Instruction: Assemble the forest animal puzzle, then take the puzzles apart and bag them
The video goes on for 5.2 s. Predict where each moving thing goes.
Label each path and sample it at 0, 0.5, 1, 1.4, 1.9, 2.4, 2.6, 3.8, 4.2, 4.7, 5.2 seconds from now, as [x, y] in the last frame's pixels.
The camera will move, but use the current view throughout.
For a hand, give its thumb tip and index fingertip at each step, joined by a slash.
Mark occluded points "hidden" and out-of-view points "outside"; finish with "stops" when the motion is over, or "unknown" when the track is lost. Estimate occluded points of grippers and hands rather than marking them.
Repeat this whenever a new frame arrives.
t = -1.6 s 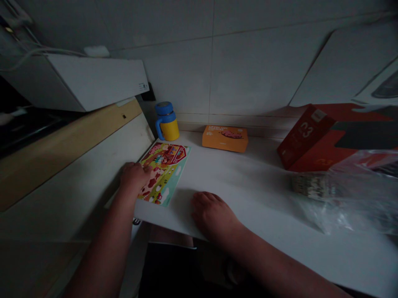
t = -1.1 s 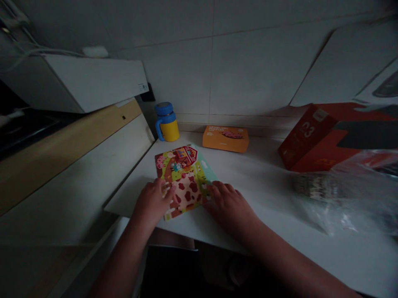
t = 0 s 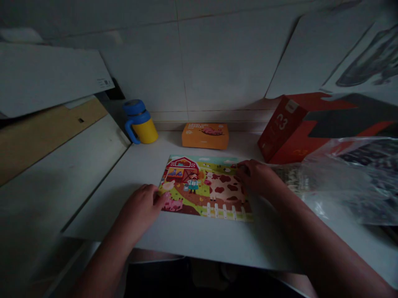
farm picture jigsaw puzzle: [206, 187] [206, 188] [207, 193] [207, 197] stops
left hand: [164, 194]/[160, 197] [171, 151]/[169, 156] [178, 162]/[174, 161] [176, 161]/[175, 163] [176, 161]/[175, 163] [178, 164]/[176, 163] [177, 169]/[175, 163] [175, 176]/[174, 161] stops
right hand: [238, 171]/[237, 169] [240, 168]/[241, 161] [238, 165]/[239, 161] [239, 163]/[243, 165] [235, 166]/[236, 168] [240, 165]/[240, 166] [245, 166]/[243, 165] [239, 176]/[243, 168] [239, 176]/[241, 167] [238, 175]/[242, 166] [232, 170]/[241, 165]

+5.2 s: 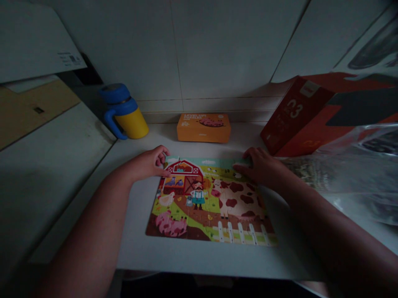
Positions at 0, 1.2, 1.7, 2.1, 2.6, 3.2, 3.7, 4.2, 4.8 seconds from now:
stack of jigsaw pieces: hidden [247, 156] [238, 164] [233, 164] [233, 162] [227, 168] [227, 166] [217, 170] [219, 174]
jigsaw piece with sky and barn roof: [171, 162] [167, 162] [170, 160] [181, 158] [184, 157] [192, 161] [200, 163] hidden hidden
left hand: [171, 176]/[168, 158] [171, 166]/[167, 164] [171, 164]/[168, 161] [180, 157]/[179, 158] [183, 156]/[181, 158] [190, 159]/[189, 160] [197, 165]/[195, 161] [210, 173]/[209, 169] [213, 178]/[214, 173]
right hand: [236, 165]/[244, 159] [242, 161]/[242, 161] [234, 167]/[236, 169] [236, 161]/[237, 168] [235, 160]/[234, 164] [228, 174]/[229, 168] [226, 173]/[226, 170] [220, 169]/[224, 167] [221, 168]/[221, 168]

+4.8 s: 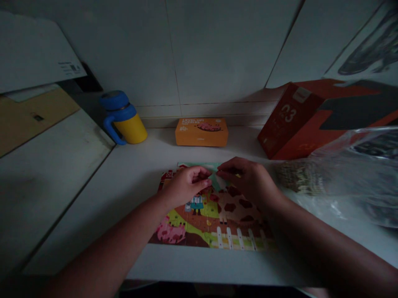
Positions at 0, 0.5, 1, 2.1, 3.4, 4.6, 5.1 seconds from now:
stack of jigsaw pieces: [217, 179] [217, 182] [215, 176] [230, 158] [210, 181] [213, 167] [225, 162]
left hand: [212, 182]/[212, 178] [213, 187]/[214, 178] [210, 182]/[209, 176] [185, 173]/[182, 161] [189, 170]/[188, 164] [209, 175]/[211, 181] [196, 176]/[192, 162]
right hand: [219, 173]/[219, 172] [220, 175]/[218, 174] [218, 175]/[218, 172] [233, 159]/[233, 159] [214, 182]/[211, 180] [215, 170]/[213, 165] [224, 164]/[221, 162]

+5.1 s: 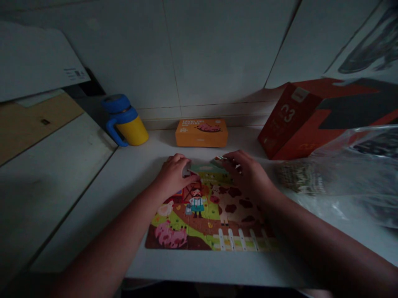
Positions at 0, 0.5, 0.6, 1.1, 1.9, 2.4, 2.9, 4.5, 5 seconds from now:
stack of jigsaw pieces: [224, 162] [217, 164] [217, 164] [216, 164] [211, 167] [213, 170] [218, 168] hidden [249, 167]
left hand: [196, 177]/[192, 163] [197, 177]/[192, 164] [198, 176]/[191, 165] [194, 158]/[192, 155] [206, 172]/[203, 181] [206, 175]/[200, 181] [208, 179]/[207, 171] [212, 185]/[208, 166] [211, 187]/[208, 167]
right hand: [223, 164]/[221, 162] [220, 167]/[217, 169] [219, 167]/[217, 169] [218, 168]/[219, 164] [215, 172]/[213, 158] [217, 174]/[209, 165] [222, 170]/[217, 168] unknown

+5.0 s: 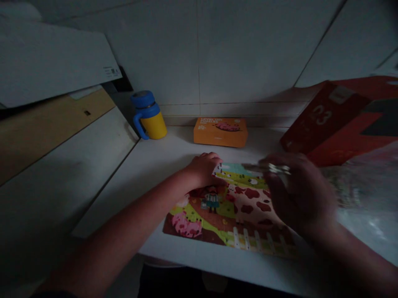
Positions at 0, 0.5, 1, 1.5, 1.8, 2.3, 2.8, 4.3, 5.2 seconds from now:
stack of jigsaw pieces: [272, 169] [244, 163] [247, 160] [244, 159] [246, 159] [259, 154] [261, 151] [249, 163] [246, 242]
left hand: [226, 185]/[225, 165] [225, 176]/[225, 162] [224, 152]/[225, 155] [237, 162]/[239, 168] [239, 165]/[239, 174] [238, 179]/[233, 161] [240, 178]/[237, 161] [234, 164]/[237, 157] [184, 152]/[183, 155]
right hand: [261, 179]/[260, 173] [248, 162]/[246, 168] [249, 159]/[244, 164] [246, 162]/[242, 158] [247, 162]/[241, 156] [260, 153]/[261, 155] [263, 151]/[263, 153] [250, 165]/[245, 160] [248, 219]/[239, 210]

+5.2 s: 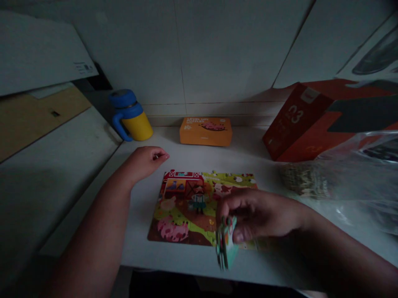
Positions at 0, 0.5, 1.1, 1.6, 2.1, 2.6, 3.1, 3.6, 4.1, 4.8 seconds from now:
farm picture jigsaw puzzle: [209, 203] [205, 188] [206, 175] stops
stack of jigsaw pieces: [226, 242] [209, 251] [207, 197] [212, 182] [211, 184] [211, 183] [219, 167] [219, 169] [214, 177] [216, 172]
jigsaw piece with red barn window: [169, 175] [172, 165] [172, 156] [172, 155] [171, 156] [174, 153] [203, 159] hidden hidden hidden
left hand: [168, 154]/[167, 157] [173, 163]/[173, 164] [173, 161]/[171, 158] [176, 164]/[170, 154] [178, 167]/[169, 154] [173, 153]/[167, 151] [204, 166]/[202, 163] [209, 177]/[213, 169] [169, 166]/[169, 161] [179, 166]/[173, 163]
right hand: [228, 219]/[221, 210] [218, 259]/[204, 243] [209, 201]/[206, 200] [215, 185]/[213, 177] [215, 186]/[212, 178] [216, 186]/[212, 178] [221, 170]/[224, 166] [219, 173]/[220, 166] [217, 182]/[212, 173] [217, 179]/[215, 172]

